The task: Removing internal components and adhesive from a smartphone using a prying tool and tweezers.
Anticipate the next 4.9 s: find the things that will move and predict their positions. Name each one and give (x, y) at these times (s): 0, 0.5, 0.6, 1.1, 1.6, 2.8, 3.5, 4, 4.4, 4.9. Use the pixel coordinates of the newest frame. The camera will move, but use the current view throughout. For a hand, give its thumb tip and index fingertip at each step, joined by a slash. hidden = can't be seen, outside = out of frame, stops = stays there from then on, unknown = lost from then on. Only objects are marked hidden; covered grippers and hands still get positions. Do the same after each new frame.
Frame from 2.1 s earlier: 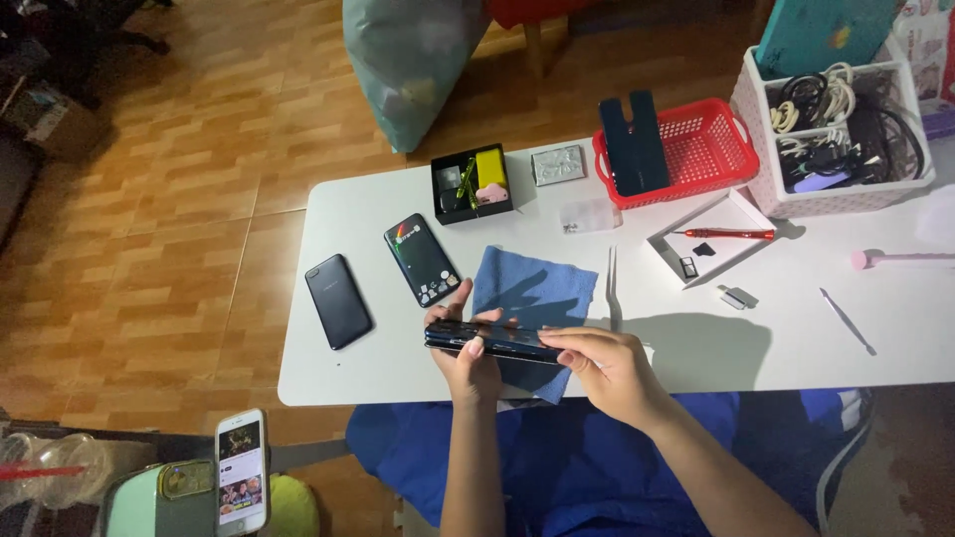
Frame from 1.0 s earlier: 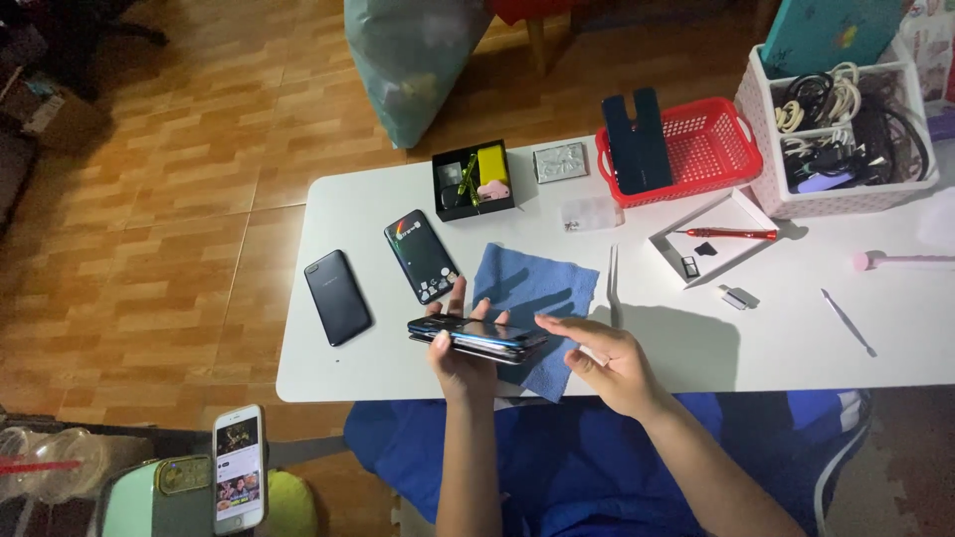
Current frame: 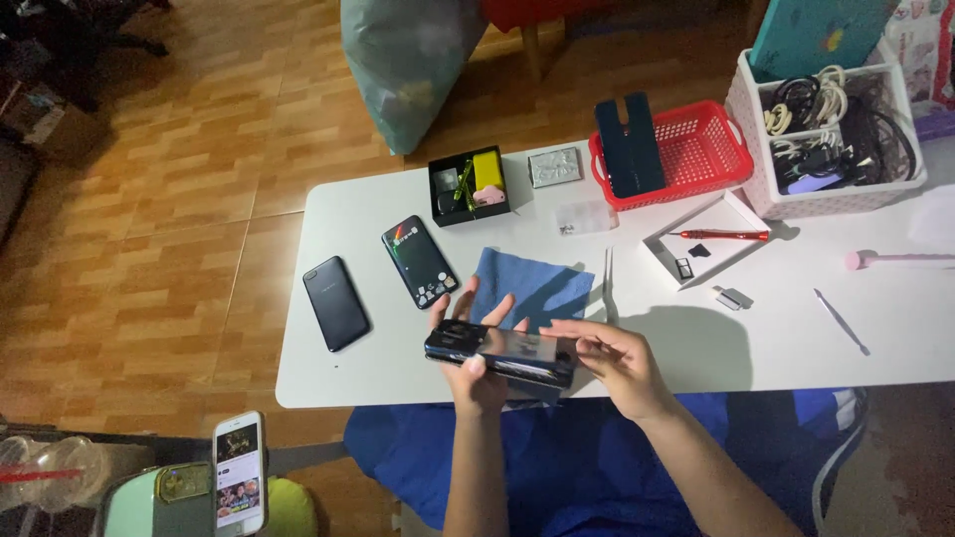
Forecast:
opened black smartphone with exposed battery: (500, 354) (530, 368) (532, 368) (530, 353) (528, 356) (527, 346) (535, 360) (547, 348) (548, 339) (542, 341)
blue cleaning cloth: (530, 307) (530, 307) (530, 307) (530, 307) (530, 307) (530, 307) (519, 283) (530, 276) (550, 268) (550, 268)
left hand: (487, 363)/(445, 297) (539, 377)/(471, 289) (539, 376)/(473, 287) (531, 350)/(476, 281) (544, 362)/(486, 307) (539, 375)/(467, 294) (554, 405)/(466, 343) (545, 393)/(485, 328) (520, 359)/(493, 339) (528, 349)/(486, 350)
right hand: (569, 341)/(551, 322) (566, 368)/(546, 356) (565, 362)/(547, 352) (561, 342)/(539, 333) (565, 342)/(558, 359) (550, 339)/(556, 346) (571, 319)/(582, 305) (589, 306)/(583, 290) (553, 345)/(587, 302) (557, 328)/(562, 308)

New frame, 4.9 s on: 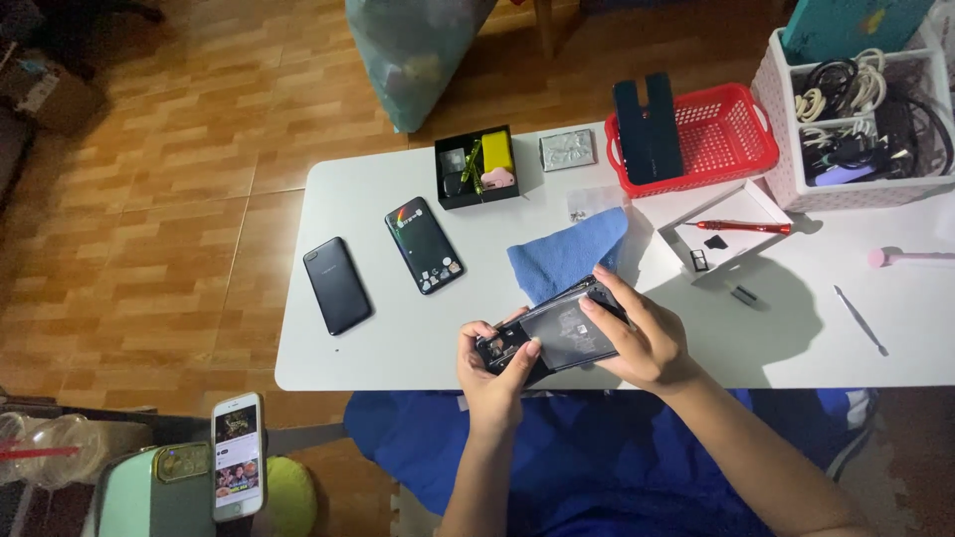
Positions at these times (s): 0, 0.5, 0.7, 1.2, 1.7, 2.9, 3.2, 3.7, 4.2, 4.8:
right hand: (569, 320)/(577, 299) (565, 319)/(572, 296) (564, 320)/(571, 296) (565, 319)/(572, 297) (565, 321)/(568, 298) (565, 320)/(568, 299) (565, 322)/(568, 300) (573, 315)/(574, 297) (584, 310)/(578, 298) (615, 296)/(598, 285)

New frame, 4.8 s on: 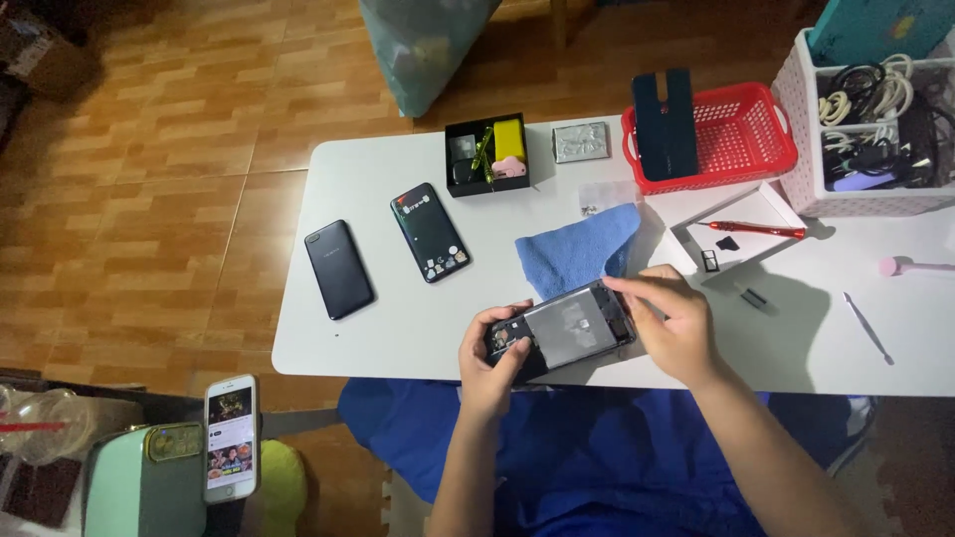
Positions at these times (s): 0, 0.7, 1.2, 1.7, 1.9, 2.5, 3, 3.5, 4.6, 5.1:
opened black smartphone with exposed battery: (560, 330) (576, 262) (594, 200) (588, 201) stops
left hand: (532, 338)/(510, 316) (558, 275)/(530, 248) (583, 207)/(566, 176) (575, 209)/(558, 180) (576, 209)/(557, 181) (573, 214)/(560, 181) (570, 213)/(558, 179) (572, 216)/(561, 179) (568, 208)/(562, 173) (564, 202)/(558, 169)
right hand: (627, 292)/(612, 281) (629, 219)/(638, 195) (637, 156)/(639, 141) (634, 161)/(636, 154) (635, 159)/(637, 157) (639, 155)/(643, 152) (639, 154)/(645, 152) (638, 152)/(643, 150) (636, 154)/(638, 148) (634, 158)/(627, 156)

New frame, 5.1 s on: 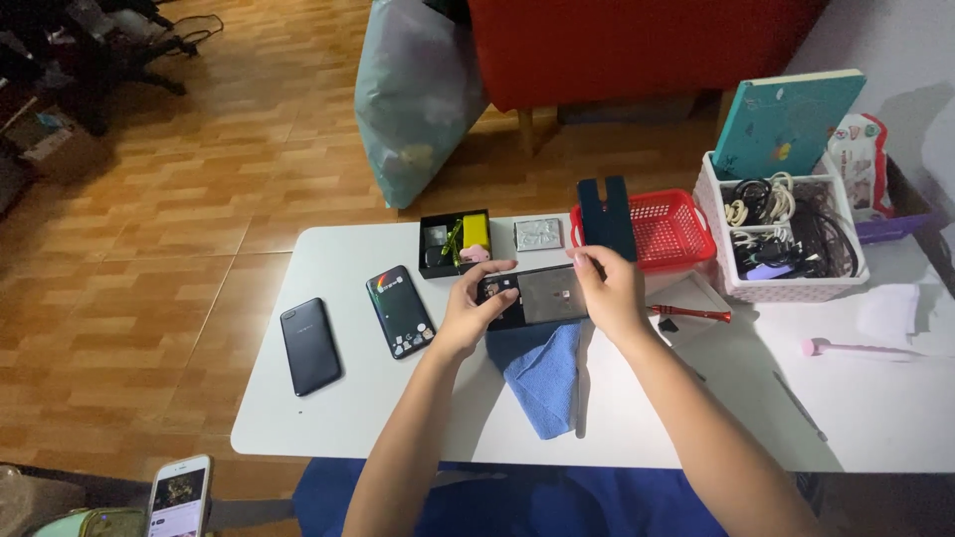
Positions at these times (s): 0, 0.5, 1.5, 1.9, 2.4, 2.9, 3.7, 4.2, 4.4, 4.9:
left hand: (517, 291)/(512, 262) (500, 263)/(513, 261) (525, 284)/(520, 282) (521, 286)/(518, 287) (521, 287)/(488, 262) (526, 296)/(509, 267) (524, 288)/(511, 254) (522, 290)/(495, 256) (520, 289)/(491, 255) (522, 291)/(490, 270)
right hand: (576, 255)/(570, 253) (585, 251)/(573, 255) (593, 252)/(584, 258) (587, 257)/(577, 262) (590, 262)/(578, 267) (587, 262)/(575, 269) (598, 255)/(585, 262) (604, 253)/(589, 257) stops

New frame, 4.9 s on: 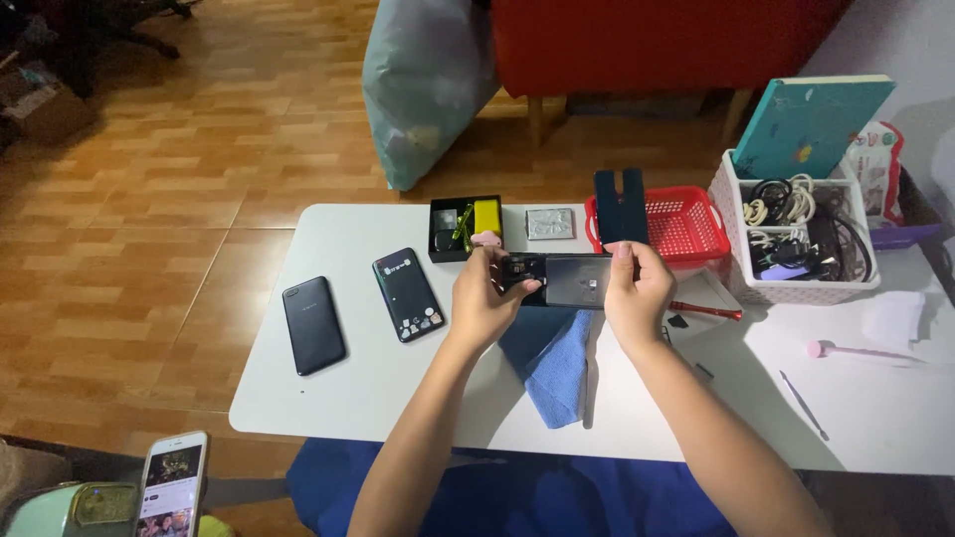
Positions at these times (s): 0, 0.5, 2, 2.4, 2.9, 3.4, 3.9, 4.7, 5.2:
opened black smartphone with exposed battery: (560, 280) (565, 277) (585, 277) (586, 273) (600, 309) (586, 296) (590, 305) stops
metal tweezers: (588, 389) (588, 389) (588, 389) (588, 389) (588, 389) (588, 389) (657, 421) (617, 371) (623, 371)
left hand: (537, 279)/(504, 256) (495, 276)/(507, 263) (533, 278)/(519, 285) (534, 278)/(524, 290) (549, 294)/(536, 303) (532, 289)/(516, 305) (542, 296)/(523, 310) stops
right hand: (625, 242)/(608, 250) (630, 240)/(612, 246) (614, 325)/(634, 308) (599, 305)/(599, 322) (582, 333)/(575, 315) (588, 448)/(588, 388) (641, 412)/(646, 404) (601, 363)/(594, 352) (608, 361)/(604, 355)

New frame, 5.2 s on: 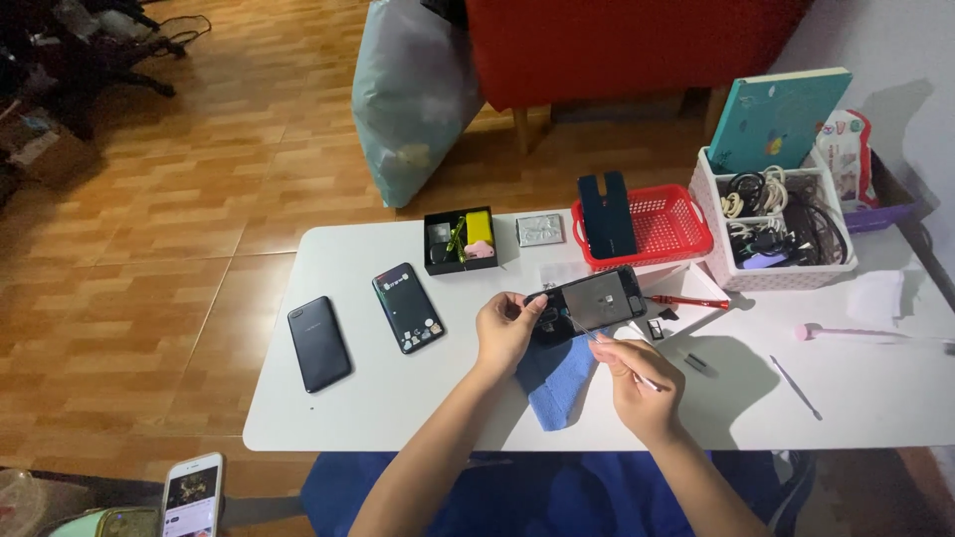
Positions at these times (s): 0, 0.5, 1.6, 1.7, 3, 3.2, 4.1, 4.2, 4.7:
metal tweezers: (621, 361) (600, 371) (618, 364) (618, 364) (606, 369) (611, 364) (612, 357) stops
left hand: (541, 298)/(525, 310) (543, 298)/(526, 310) (543, 299)/(528, 312) (543, 298)/(528, 312) (543, 298)/(528, 311) (543, 298)/(528, 311) (558, 315)/(530, 308) stops
right hand: (605, 351)/(599, 345) (597, 358)/(582, 354) (608, 350)/(595, 351) (609, 351)/(596, 352) (594, 357)/(584, 357) (597, 355)/(585, 354) (601, 350)/(589, 350) (601, 350)/(588, 351) (610, 349)/(597, 350)

